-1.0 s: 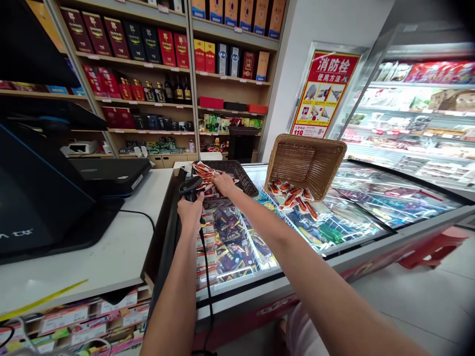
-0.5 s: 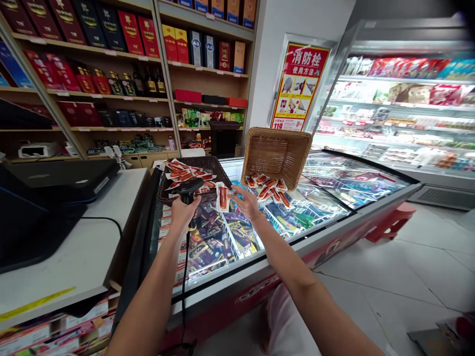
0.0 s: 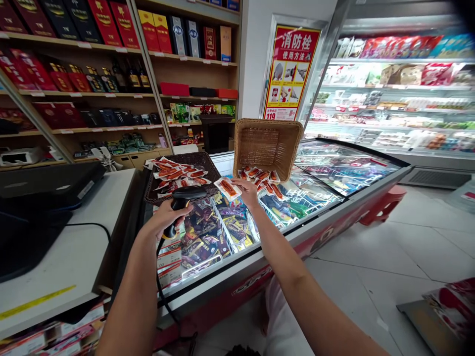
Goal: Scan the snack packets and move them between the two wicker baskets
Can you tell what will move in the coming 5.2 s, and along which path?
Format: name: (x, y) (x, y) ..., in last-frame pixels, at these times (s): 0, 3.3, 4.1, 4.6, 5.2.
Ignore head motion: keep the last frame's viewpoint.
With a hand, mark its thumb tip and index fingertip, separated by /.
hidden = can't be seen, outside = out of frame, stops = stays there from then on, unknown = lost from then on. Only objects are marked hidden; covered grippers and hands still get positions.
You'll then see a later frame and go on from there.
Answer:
black handheld barcode scanner: hidden (188, 189) (199, 191) (197, 189) (140, 191)
red and white snack packet: (228, 188) (225, 181) (225, 179) (235, 177) hidden
right hand: (235, 183)/(230, 187) (234, 177)/(235, 183) (237, 178)/(237, 183) (245, 176)/(245, 176) (220, 161)/(218, 156)

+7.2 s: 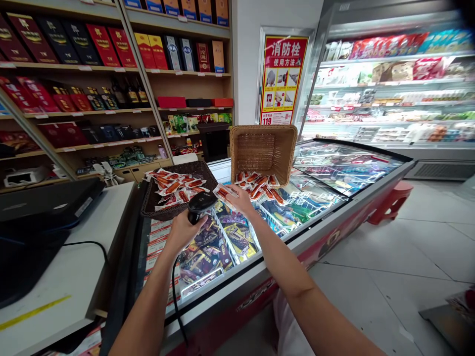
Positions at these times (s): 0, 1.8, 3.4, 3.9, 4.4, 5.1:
black handheld barcode scanner: (200, 204) (135, 207) (200, 203) (197, 202) (136, 202) hidden
red and white snack packet: hidden hidden (231, 182) (250, 176) hidden hidden
left hand: (206, 217)/(198, 221) (158, 205)/(152, 214) (213, 212)/(202, 219) (211, 212)/(201, 217) (158, 202)/(150, 210) unknown

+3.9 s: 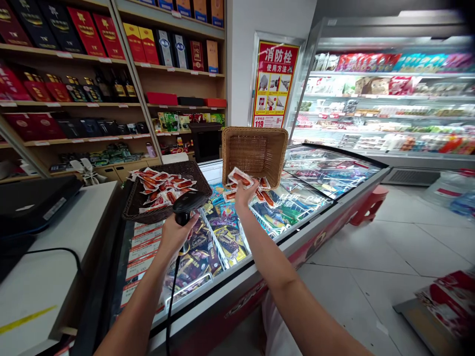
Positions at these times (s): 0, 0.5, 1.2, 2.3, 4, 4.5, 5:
black handheld barcode scanner: (187, 205) (118, 206) hidden (152, 202) (128, 206) (122, 207) (139, 205)
red and white snack packet: hidden hidden (168, 193) (197, 186) hidden hidden hidden
left hand: (201, 216)/(191, 221) (143, 205)/(134, 214) unknown
right hand: (243, 182)/(250, 178) (234, 171)/(237, 164) (165, 205)/(170, 192) (196, 179)/(202, 178) (250, 173)/(254, 166) (171, 208)/(176, 198) unknown

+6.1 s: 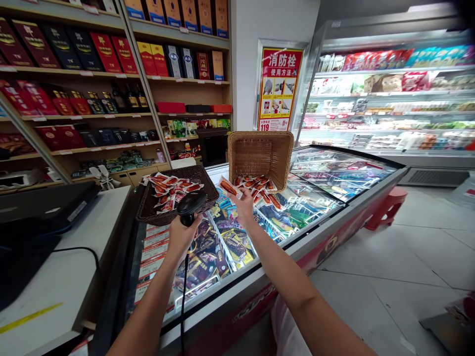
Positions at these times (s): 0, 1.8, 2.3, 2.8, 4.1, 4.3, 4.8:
black handheld barcode scanner: (190, 206) (128, 208) (149, 206) (167, 203) (197, 209) (194, 208) (130, 207)
red and white snack packet: hidden hidden (173, 201) (217, 193) (236, 192) (257, 180) hidden
left hand: (203, 215)/(195, 219) (147, 209)/(145, 216) unknown
right hand: (229, 193)/(236, 191) (183, 202)/(187, 200) (176, 211)/(175, 205) (218, 192)/(223, 189) (236, 186)/(239, 188) (249, 185)/(256, 178) (223, 190)/(221, 182)

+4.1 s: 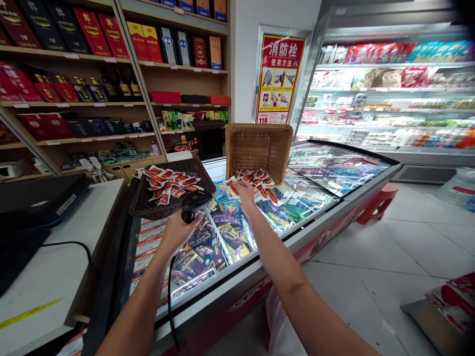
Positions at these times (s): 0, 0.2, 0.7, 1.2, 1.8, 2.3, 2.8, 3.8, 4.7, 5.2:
black handheld barcode scanner: (192, 204) (190, 202) (122, 201) (138, 201) (164, 198) (180, 200) (181, 198) (188, 200) (180, 197) (117, 202)
red and white snack packet: (233, 186) (254, 174) hidden hidden hidden hidden hidden hidden hidden hidden
red and white snack packet: hidden hidden hidden hidden (214, 184) (223, 190) (226, 189) (226, 183) (235, 180) hidden
left hand: (202, 216)/(193, 220) (199, 215)/(191, 218) (143, 202)/(137, 208) (155, 203)/(152, 209) (179, 206)/(173, 211) (195, 209)/(184, 212) (196, 209)/(185, 212) (200, 211)/(190, 217) (194, 208)/(185, 212) (140, 204)/(133, 211)
right hand: (233, 181)/(236, 183) (246, 179)/(253, 173) (220, 184)/(218, 177) unknown

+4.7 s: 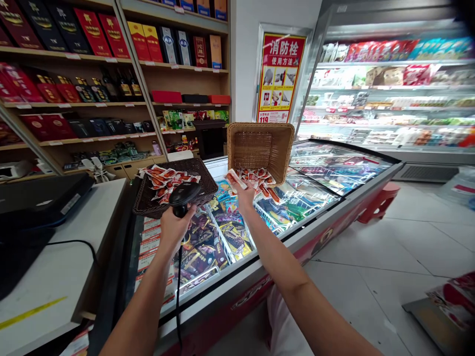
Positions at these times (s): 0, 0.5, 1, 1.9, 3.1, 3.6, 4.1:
black handheld barcode scanner: (183, 196) (122, 201) (141, 200) (174, 199) (165, 198) (130, 204) (144, 202)
red and white snack packet: hidden hidden hidden (214, 187) (241, 193) hidden hidden
left hand: (197, 207)/(189, 211) (144, 204)/(138, 211) unknown
right hand: (234, 182)/(239, 181) (203, 167)/(203, 162) unknown

